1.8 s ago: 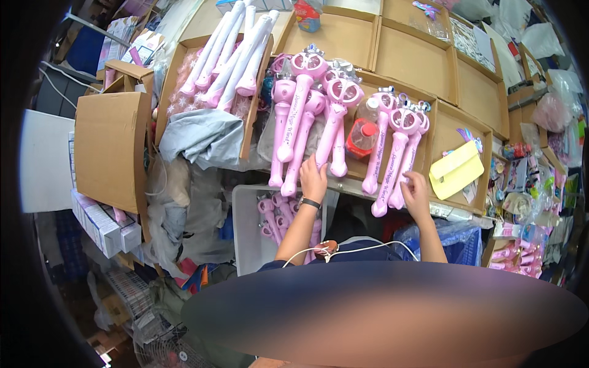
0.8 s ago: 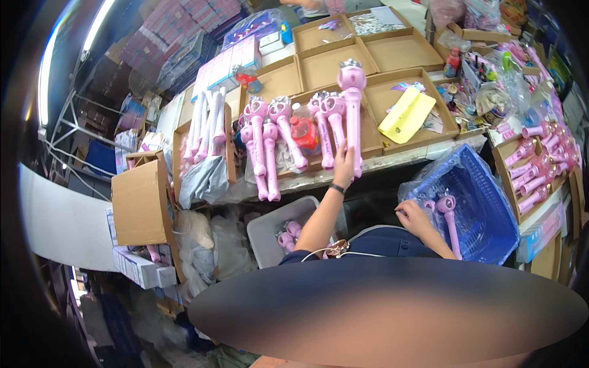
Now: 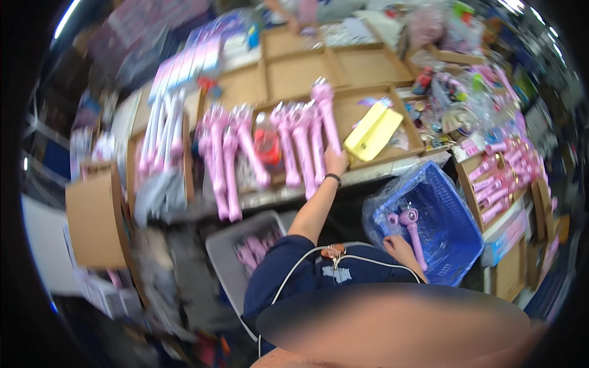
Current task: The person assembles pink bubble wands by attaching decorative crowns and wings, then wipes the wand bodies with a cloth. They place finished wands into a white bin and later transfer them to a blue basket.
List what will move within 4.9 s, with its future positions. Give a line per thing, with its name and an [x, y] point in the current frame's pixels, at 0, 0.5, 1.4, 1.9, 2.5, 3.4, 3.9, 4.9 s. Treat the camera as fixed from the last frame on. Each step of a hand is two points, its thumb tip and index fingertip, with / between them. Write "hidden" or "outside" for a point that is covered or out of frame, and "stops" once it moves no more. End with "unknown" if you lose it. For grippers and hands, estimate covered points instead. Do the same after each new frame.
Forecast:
white plastic bin: [244, 258] [268, 284] stops
pink bubble wand: hidden [255, 268] [255, 268] [255, 268] [258, 266] [257, 275] [335, 256] [415, 259]
pink bubble wand: hidden [266, 254] [266, 254] [266, 254] [268, 256] [261, 266] [372, 249] [436, 227]
left hand: [344, 151]/[335, 145] [312, 300]/[307, 300] [305, 328]/[299, 329] [283, 269]/[273, 271] [271, 271]/[274, 271] [278, 284]/[280, 283] [362, 306]/[350, 285] [411, 213]/[417, 209]
right hand: [385, 244]/[386, 241] [385, 252]/[383, 248] [347, 294]/[346, 290] [351, 300]/[351, 297] [355, 307]/[356, 303] [348, 306]/[349, 302] [353, 282]/[372, 249] [427, 254]/[415, 253]

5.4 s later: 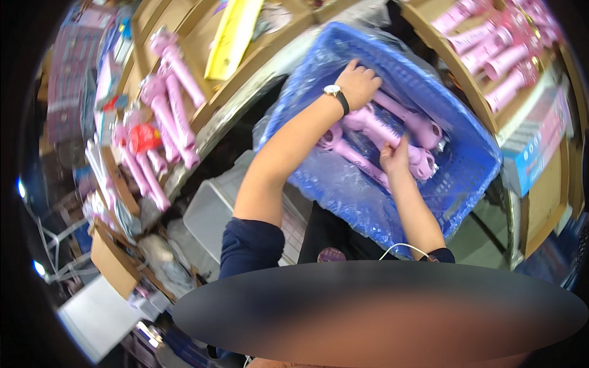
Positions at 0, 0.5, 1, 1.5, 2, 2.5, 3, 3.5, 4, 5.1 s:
pink bubble wand: [391, 141] [410, 107] hidden hidden hidden [390, 125] stops
pink bubble wand: [251, 232] [251, 232] [251, 232] [250, 235] [229, 262] [239, 237] [253, 213] [258, 192] [312, 176] [378, 143]
pink bubble wand: [253, 224] [253, 224] [253, 223] [248, 223] [232, 244] [250, 221] [296, 188] [368, 145] [371, 140] hidden
left hand: [370, 94]/[374, 84] [261, 239]/[263, 237] [285, 229]/[284, 232] [282, 225]/[286, 226] [286, 270]/[278, 271] [302, 266]/[292, 265] [298, 258]/[294, 252] [302, 246]/[273, 223] [324, 246]/[312, 208] [261, 254]/[263, 251]
right hand: [407, 134]/[398, 136] [408, 125]/[404, 128] [389, 158]/[393, 153] [321, 230]/[320, 227] [276, 256]/[264, 250] [292, 230]/[291, 221] [316, 221]/[314, 186] [368, 164]/[380, 141] [377, 165]/[385, 147] [416, 161]/[426, 140]

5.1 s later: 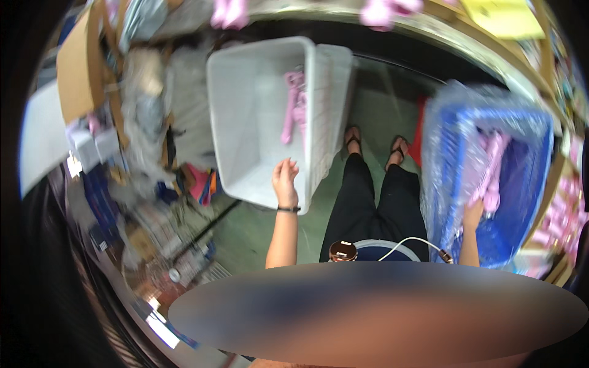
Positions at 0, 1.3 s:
pair of pink bubble wands: [295, 109] [281, 131]
right hand: [465, 202]/[480, 196] [393, 191]/[395, 180]

